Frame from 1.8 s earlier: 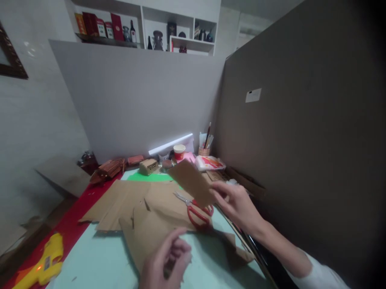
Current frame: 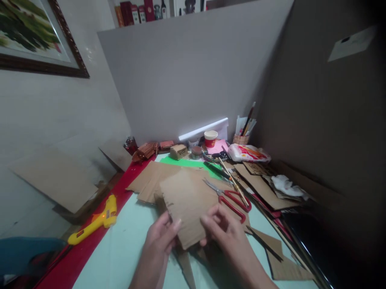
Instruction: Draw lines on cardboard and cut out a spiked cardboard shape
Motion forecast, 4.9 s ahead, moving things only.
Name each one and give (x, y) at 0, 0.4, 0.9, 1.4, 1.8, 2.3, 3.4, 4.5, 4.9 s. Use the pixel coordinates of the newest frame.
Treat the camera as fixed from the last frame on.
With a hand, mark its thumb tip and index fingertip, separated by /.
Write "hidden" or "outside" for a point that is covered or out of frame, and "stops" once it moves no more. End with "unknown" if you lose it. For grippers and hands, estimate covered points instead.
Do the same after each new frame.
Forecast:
small rectangular cardboard piece: (186, 207) (205, 242) (191, 227) (185, 224) (200, 233) (191, 242) (184, 230) (189, 231) (197, 221)
left hand: (184, 215)/(184, 206) (197, 236)/(199, 224) (174, 210)/(174, 211) (170, 210)/(171, 204) (188, 224)/(192, 218) (200, 244)/(188, 210) (179, 217)/(174, 203) unknown
right hand: (198, 214)/(206, 225) (212, 204)/(218, 190) (213, 203)/(213, 198) (198, 218)/(198, 206) (187, 247)/(196, 202) (187, 258)/(189, 208) (192, 248)/(196, 199) (182, 261)/(185, 205) (191, 241)/(195, 197)

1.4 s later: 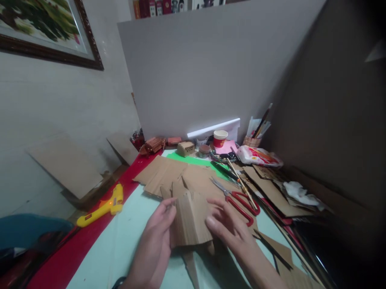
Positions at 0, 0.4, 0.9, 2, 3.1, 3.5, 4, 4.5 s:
small rectangular cardboard piece: (192, 219) (208, 231) (197, 238) (191, 225) (195, 227) (204, 218) (210, 213) (209, 219)
left hand: (178, 204)/(178, 199) (196, 220)/(199, 214) (208, 241)/(196, 206) (187, 211)/(181, 198) unknown
right hand: (207, 214)/(205, 204) (194, 242)/(202, 199) (192, 253)/(196, 204) (198, 244)/(204, 195) (186, 256)/(192, 200) (198, 237)/(202, 194) (209, 230)/(212, 189) (208, 234)/(208, 193)

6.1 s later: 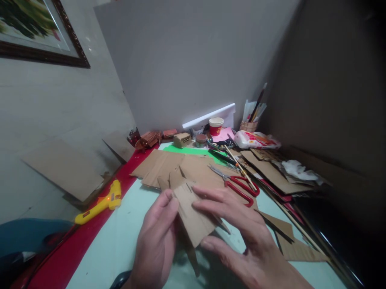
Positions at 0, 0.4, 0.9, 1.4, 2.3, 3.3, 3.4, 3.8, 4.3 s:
small rectangular cardboard piece: (194, 213) (210, 194) (226, 177) (223, 160) (228, 148) (225, 155) (227, 155) (228, 155) (225, 161)
left hand: (177, 192)/(179, 187) (207, 192)/(207, 176) (231, 133)/(230, 163) (240, 112)/(227, 139) (245, 103)/(252, 130) (241, 119)/(231, 140) (241, 113)/(230, 138) (245, 104)/(243, 136) (236, 123)/(222, 146)
right hand: (198, 237)/(192, 207) (220, 216)/(213, 194) (241, 161)/(255, 163) (245, 127)/(254, 124) (239, 118)/(255, 134) (237, 120)/(251, 133) (236, 123)/(250, 134) (232, 122)/(249, 135) (230, 127)/(245, 135)

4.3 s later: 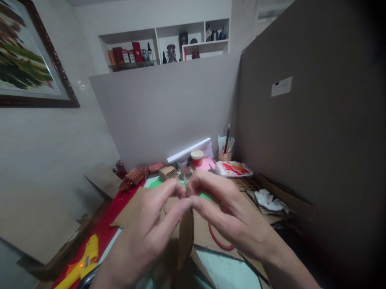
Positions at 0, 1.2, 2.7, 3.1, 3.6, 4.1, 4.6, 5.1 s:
small rectangular cardboard piece: (184, 231) (186, 204) (185, 189) (184, 189) (187, 191) (187, 190) (183, 192) (185, 179)
left hand: (191, 193)/(186, 210) (182, 190)/(189, 207) (179, 183)/(186, 195) (182, 187)/(193, 198) (182, 188)/(191, 198) (182, 186)/(190, 197) (181, 183)/(182, 196) (180, 184)/(186, 197)
right hand: (188, 194)/(196, 206) (192, 192)/(195, 203) (194, 184)/(196, 193) (188, 182)/(193, 197) (193, 188)/(198, 198) (195, 188)/(201, 196) (190, 191)/(194, 200) (187, 182)/(194, 194)

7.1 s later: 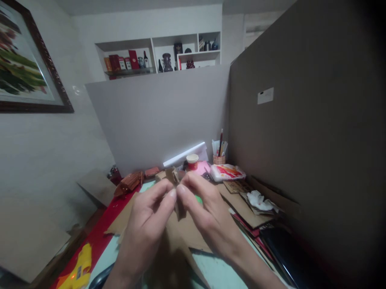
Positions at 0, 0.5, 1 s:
left hand: (178, 187)/(179, 204) (184, 190)/(178, 211) (186, 190)/(182, 209)
right hand: (179, 186)/(188, 204) (186, 185)/(194, 209) (187, 183)/(194, 208)

